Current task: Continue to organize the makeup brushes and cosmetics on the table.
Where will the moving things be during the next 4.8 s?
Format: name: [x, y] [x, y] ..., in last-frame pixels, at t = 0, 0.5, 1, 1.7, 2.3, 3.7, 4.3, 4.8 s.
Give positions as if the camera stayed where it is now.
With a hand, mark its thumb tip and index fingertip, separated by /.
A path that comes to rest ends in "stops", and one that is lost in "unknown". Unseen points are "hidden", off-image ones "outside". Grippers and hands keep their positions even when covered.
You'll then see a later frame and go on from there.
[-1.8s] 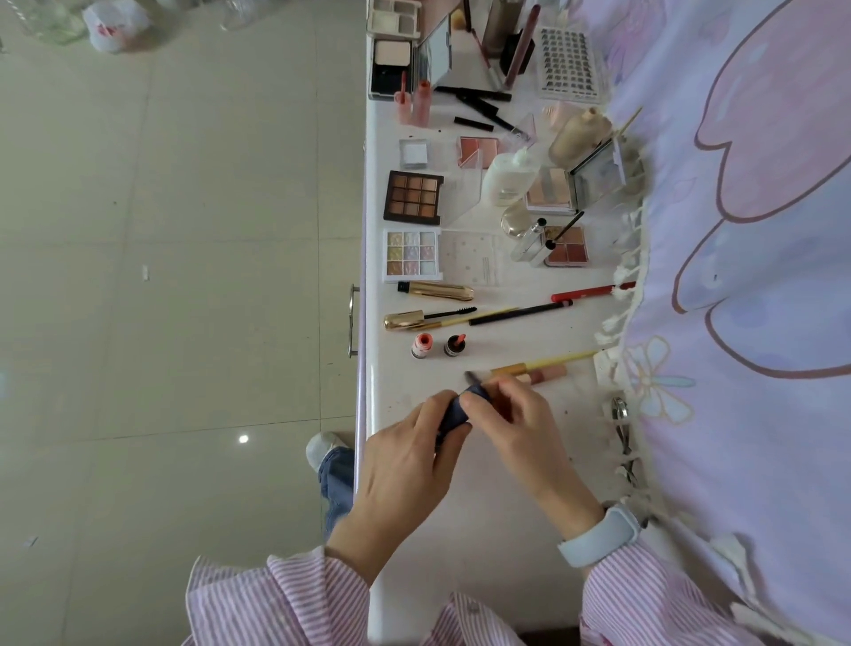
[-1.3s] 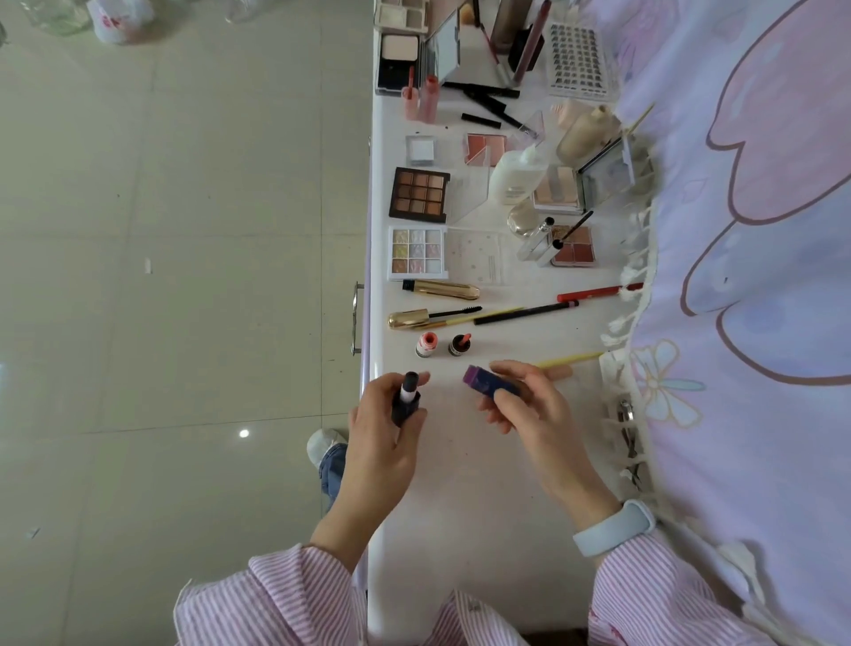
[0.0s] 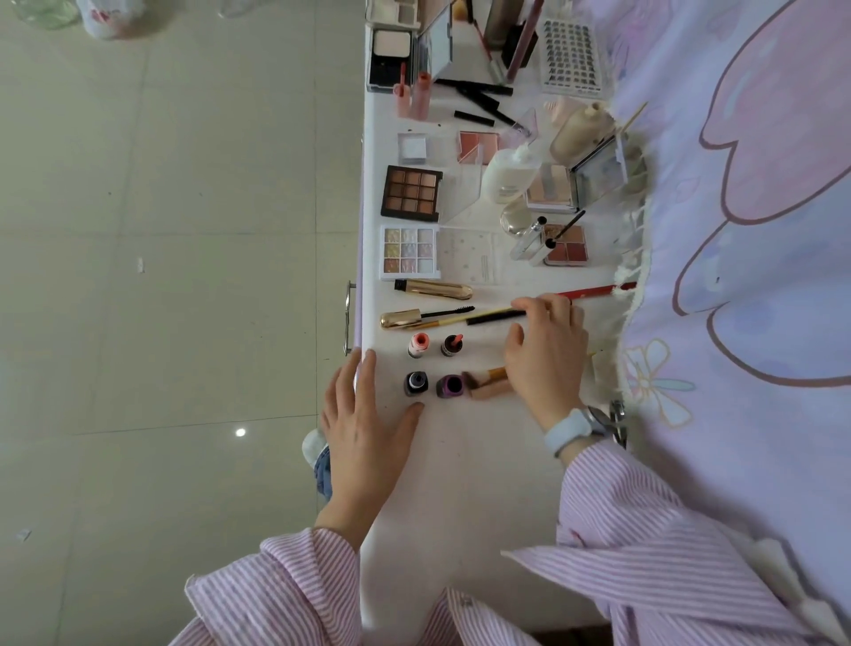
black makeup pencil: [503, 314] [500, 327] [553, 313] [409, 384] [398, 372] [533, 327] [532, 351] [532, 351]
black pencil cap: [566, 294] [582, 282] [598, 270] [473, 331] [511, 315] [500, 318] stops
red eyeliner pen: [596, 290] [596, 290] [596, 290] [596, 290] [596, 290] [596, 290] [628, 280] [594, 299]
left hand: [418, 399]/[373, 351] [417, 404]/[371, 363] [406, 402]/[356, 355] [415, 367]/[405, 396] [439, 368]/[392, 403] [389, 366]/[364, 322] [415, 422]/[366, 343] [414, 414]/[364, 341]
right hand: [521, 328]/[518, 306] [543, 339]/[524, 332] [547, 305]/[557, 285] [458, 326]/[436, 344] [517, 304]/[508, 305] [541, 330]/[534, 317] [565, 306]/[562, 285] [587, 329]/[579, 313]

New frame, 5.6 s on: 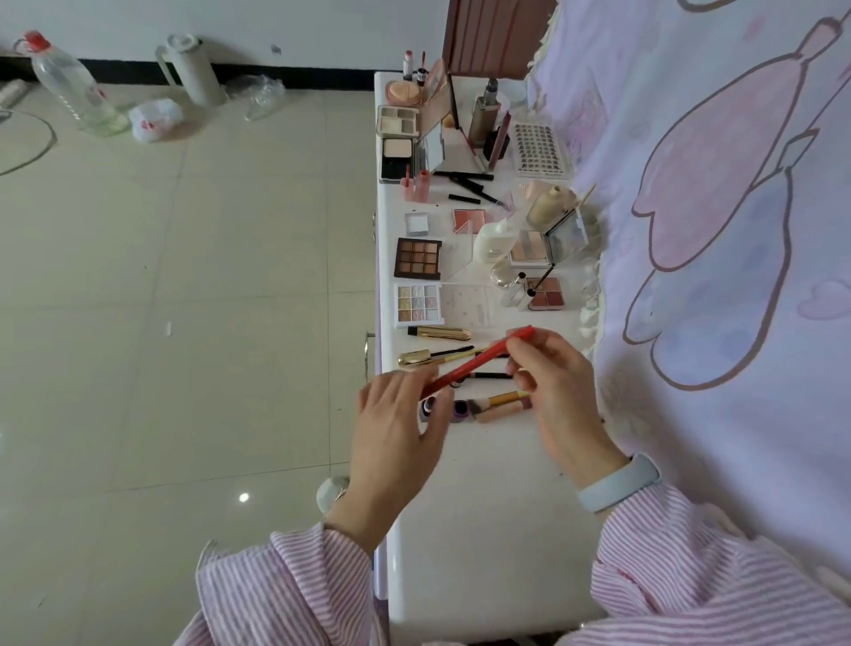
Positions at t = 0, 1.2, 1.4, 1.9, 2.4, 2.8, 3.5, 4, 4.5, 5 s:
red eyeliner pen: [481, 358] [533, 338] [529, 338] [529, 326] [543, 322] stops
red eyeliner cap: [432, 388] hidden hidden hidden [437, 376] [465, 364] [529, 330] [538, 328] stops
pink lip gloss tube: [500, 412] [500, 412] [500, 412] [500, 412] [500, 412] [500, 412] [500, 412] [493, 414] [512, 396] [455, 456]
mauve lip gloss applicator cap: [527, 404] [527, 404] [527, 404] [527, 404] [527, 404] [527, 404] [527, 404] [526, 415] [526, 430] [487, 450]
left hand: [447, 387]/[439, 371] [383, 405]/[398, 359] [383, 406]/[401, 361] [403, 378]/[415, 373] [425, 381]/[436, 319] [433, 371]/[430, 326] [419, 432]/[385, 380] [419, 434]/[385, 385] [406, 416]/[398, 395] [425, 437]/[416, 469]
right hand: [504, 343]/[506, 338] [561, 349]/[552, 336] [557, 358]/[551, 348] [550, 358]/[552, 337] [450, 364]/[445, 366] [472, 356]/[473, 352] [540, 349]/[531, 337] [513, 438]/[508, 421] [505, 414]/[487, 406] [500, 419]/[484, 436]

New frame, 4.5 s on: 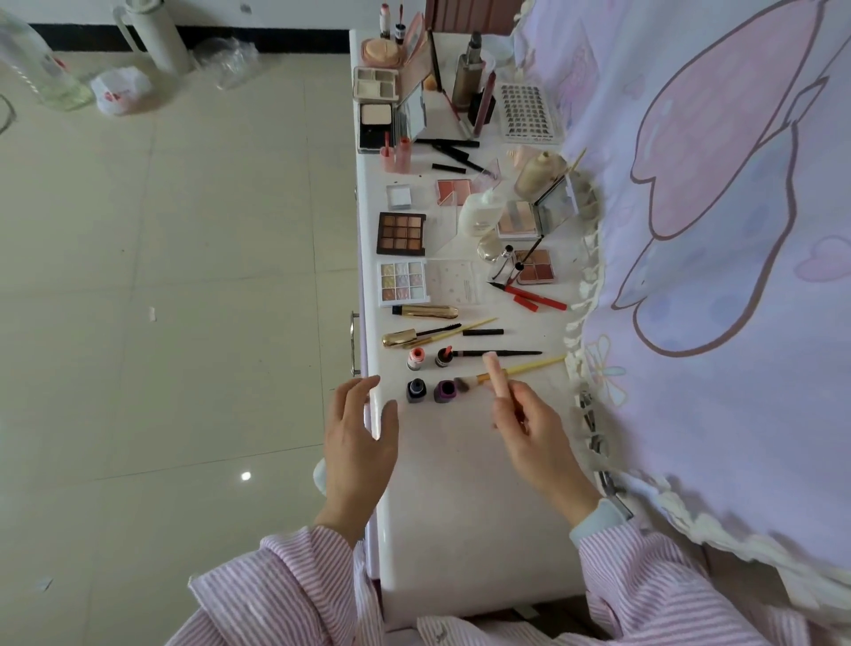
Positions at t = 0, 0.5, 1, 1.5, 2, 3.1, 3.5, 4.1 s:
pink lip gloss tube: [497, 377] [438, 450] [430, 448] [436, 440] [431, 443] [431, 420] [432, 430] [432, 423]
mauve lip gloss applicator cap: [513, 409] [473, 431] [465, 428] [480, 422] [499, 409] [467, 421] stops
left hand: [391, 399]/[382, 377] [407, 422]/[400, 454] [394, 414]/[388, 462] [393, 412]/[389, 459] [425, 437]/[425, 454] [434, 423]/[431, 408] [427, 424]/[422, 418] [420, 429]/[408, 412]
right hand: [492, 394]/[473, 386] [486, 400]/[470, 418] [479, 401]/[462, 416] [486, 399]/[473, 403] [505, 387]/[494, 392] [458, 426]/[459, 414] [457, 430]/[455, 417] [452, 431]/[456, 413]

